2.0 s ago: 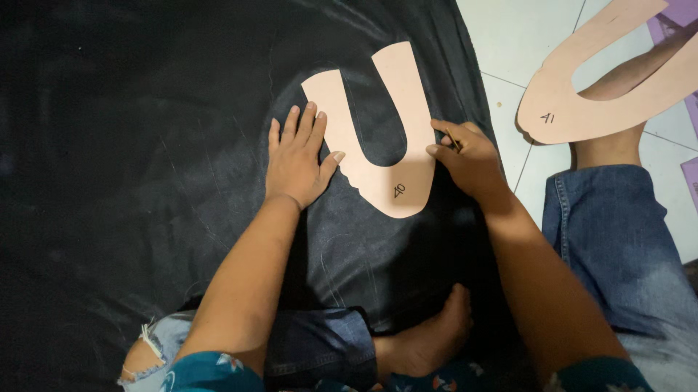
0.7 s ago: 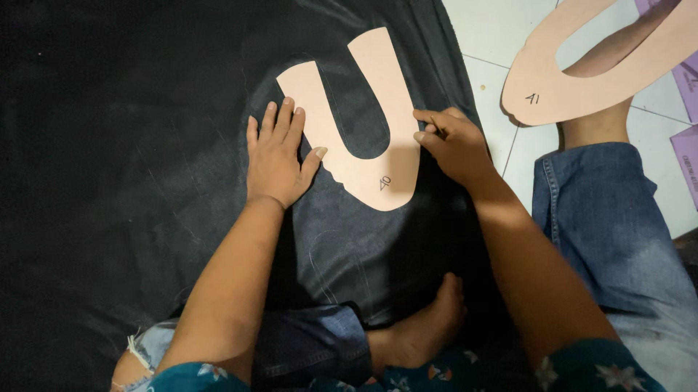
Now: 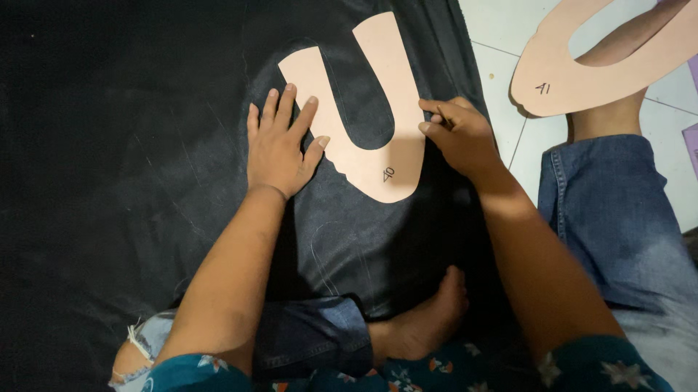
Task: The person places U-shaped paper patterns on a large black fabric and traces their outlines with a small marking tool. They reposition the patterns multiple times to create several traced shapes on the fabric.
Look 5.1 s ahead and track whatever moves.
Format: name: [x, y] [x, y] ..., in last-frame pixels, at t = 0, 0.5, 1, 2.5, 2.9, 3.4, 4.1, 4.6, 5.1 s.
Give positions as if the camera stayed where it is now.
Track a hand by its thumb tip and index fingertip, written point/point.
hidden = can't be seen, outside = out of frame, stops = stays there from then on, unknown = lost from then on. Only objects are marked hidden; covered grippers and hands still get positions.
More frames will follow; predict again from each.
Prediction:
U-shaped peach paper pattern marked 40: [377, 163] [378, 161] [364, 155] stops
small thin yellow marking tool: [443, 118] [444, 115] hidden [279, 101] [267, 79] [268, 56] [266, 50] [280, 40] [295, 34]
left hand: [326, 137]/[312, 101] [325, 141]/[327, 110] [377, 152]/[368, 131] [402, 146]/[395, 135] [346, 122]/[347, 129] [344, 108]/[334, 102] [350, 109]/[330, 87] [345, 92]/[321, 71] [336, 105]/[329, 92]
right hand: [424, 125]/[423, 102] [425, 124]/[427, 100] [306, 102]/[310, 104] [286, 94]/[286, 95] [267, 73]/[273, 69] [267, 54]/[278, 54] [262, 36]/[270, 35] [277, 29]/[283, 26] [299, 20]/[305, 21]

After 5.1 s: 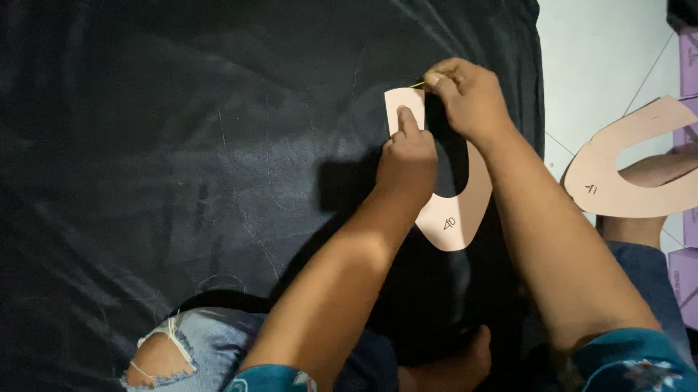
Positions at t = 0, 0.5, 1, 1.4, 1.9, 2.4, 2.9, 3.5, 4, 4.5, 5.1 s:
small thin yellow marking tool: [420, 83] [430, 85] [435, 104] [436, 142] [440, 173] [445, 187] [451, 198] [485, 188] [441, 187] [480, 169] [482, 172]
left hand: [420, 153]/[417, 140] [417, 149]/[417, 139] [416, 156]/[419, 139] [417, 174]/[418, 135] [418, 199]/[416, 130] [421, 200]/[414, 129] [426, 206]/[414, 132] [428, 205]/[415, 130] [425, 201]/[413, 128] [419, 191]/[412, 131] [417, 191]/[411, 127]
right hand: [434, 74]/[433, 75] [445, 75]/[443, 77] [450, 90]/[447, 95] [451, 135]/[445, 138] [455, 170]/[447, 168] [459, 179]/[449, 181] [463, 194]/[456, 195] [485, 188]/[488, 192] [445, 185]/[443, 185] [483, 165]/[484, 171] [485, 170]/[485, 172]

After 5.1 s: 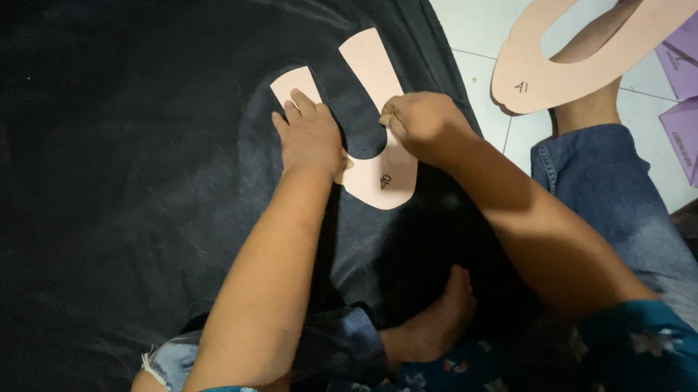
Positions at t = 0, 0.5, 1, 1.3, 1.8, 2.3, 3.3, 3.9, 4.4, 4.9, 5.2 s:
small thin yellow marking tool: [385, 120] [387, 134] [375, 148] [347, 141] [378, 107] [371, 90] [347, 46] [342, 34] [341, 31] [347, 29] [366, 19]
left hand: [343, 162]/[310, 105] [346, 166]/[310, 102] [348, 166]/[311, 105] [347, 166]/[310, 103] [342, 165]/[312, 106] [338, 168]/[306, 95] [333, 126]/[363, 73] [330, 130]/[364, 74] [333, 133]/[356, 69] [326, 126]/[356, 66] [327, 125]/[356, 64]
right hand: [385, 117]/[390, 119] [385, 130]/[393, 132] [369, 147]/[376, 144] [350, 137]/[349, 140] [376, 103]/[382, 105] [371, 87]/[374, 90] [345, 39]/[349, 45] [337, 27]/[342, 31] [337, 20]/[339, 24] [346, 16]/[349, 20] [361, 2]/[366, 4]

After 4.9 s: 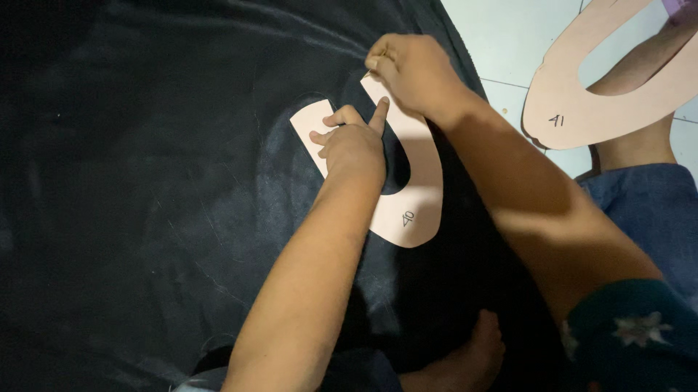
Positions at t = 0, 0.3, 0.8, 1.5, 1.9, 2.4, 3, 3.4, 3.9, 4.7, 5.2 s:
small thin yellow marking tool: [371, 68] [392, 56] [385, 58] [399, 57] [412, 73] [429, 115] [403, 55] [398, 57] [438, 135] [442, 129] [455, 172]
left hand: [348, 165]/[380, 101] [349, 165]/[380, 99] [346, 165]/[380, 99] [348, 162]/[380, 98] [348, 164]/[380, 99] [348, 157]/[380, 99] [348, 161]/[378, 100] [347, 161]/[379, 99] [349, 160]/[382, 103] [405, 215]/[386, 114] [410, 213]/[367, 118]
right hand: [371, 55]/[373, 57] [387, 39]/[392, 40] [379, 47]/[383, 48] [398, 39]/[400, 41] [406, 56]/[410, 63] [429, 110]/[431, 111] [397, 35]/[403, 38] [397, 40]/[399, 42] [434, 133]/[440, 132] [445, 133]/[441, 133] [454, 182]/[451, 177]

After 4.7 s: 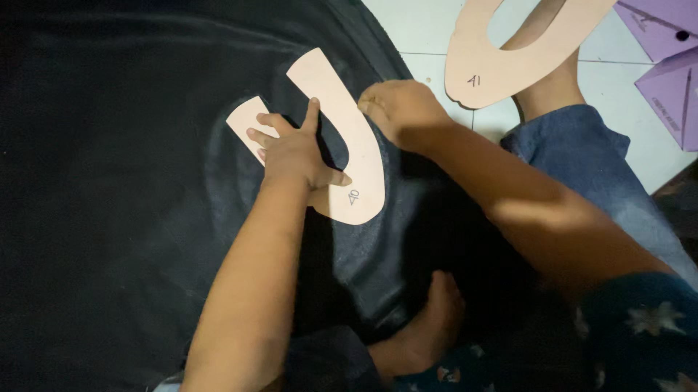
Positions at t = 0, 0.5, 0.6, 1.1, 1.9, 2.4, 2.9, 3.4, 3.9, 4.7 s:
small thin yellow marking tool: [363, 105] [382, 144] [386, 172] [390, 174] [384, 208] [370, 226] [360, 231] [358, 229] [354, 231] [320, 214]
left hand: [346, 192]/[312, 99] [351, 190]/[294, 107] [352, 189]/[291, 108] [354, 193]/[293, 111] [355, 196]/[291, 117] [354, 193]/[292, 114] [354, 194]/[292, 113] [312, 200]/[280, 112] [301, 193]/[275, 110] [303, 189]/[269, 112]
right hand: [365, 108]/[365, 109] [381, 153]/[381, 149] [386, 179]/[388, 179] [392, 182]/[391, 181] [387, 211]/[392, 216] [373, 231]/[375, 228] [369, 234]/[363, 231] [360, 234]/[361, 232] [359, 236]/[350, 229] [327, 216]/[334, 216]

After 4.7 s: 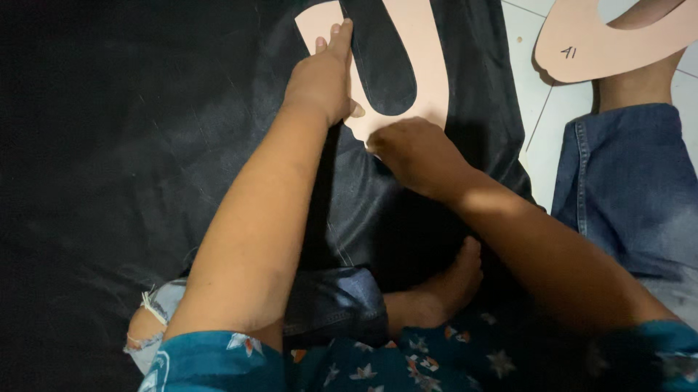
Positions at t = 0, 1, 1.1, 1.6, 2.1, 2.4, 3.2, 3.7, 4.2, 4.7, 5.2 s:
small thin yellow marking tool: [371, 148] [369, 146] [366, 136] [361, 139] [348, 119] [351, 132] [343, 116] [339, 111] [342, 120] [334, 112] [355, 142]
left hand: [354, 119]/[346, 21] [348, 111]/[346, 19] [347, 108]/[345, 16] [347, 107]/[342, 15] [343, 102]/[339, 14] [345, 108]/[339, 15] [338, 98]/[337, 14] [332, 96]/[334, 16] [337, 98]/[334, 15] [333, 95]/[334, 13] [335, 100]/[334, 20]
right hand: [379, 152]/[383, 155] [378, 149]/[379, 154] [375, 142]/[373, 144] [366, 139]/[369, 143] [359, 124]/[355, 128] [360, 135]/[362, 136] [350, 115]/[344, 116] [347, 112]/[346, 117] [353, 122]/[349, 127] [342, 114]/[342, 118] [357, 144]/[361, 146]

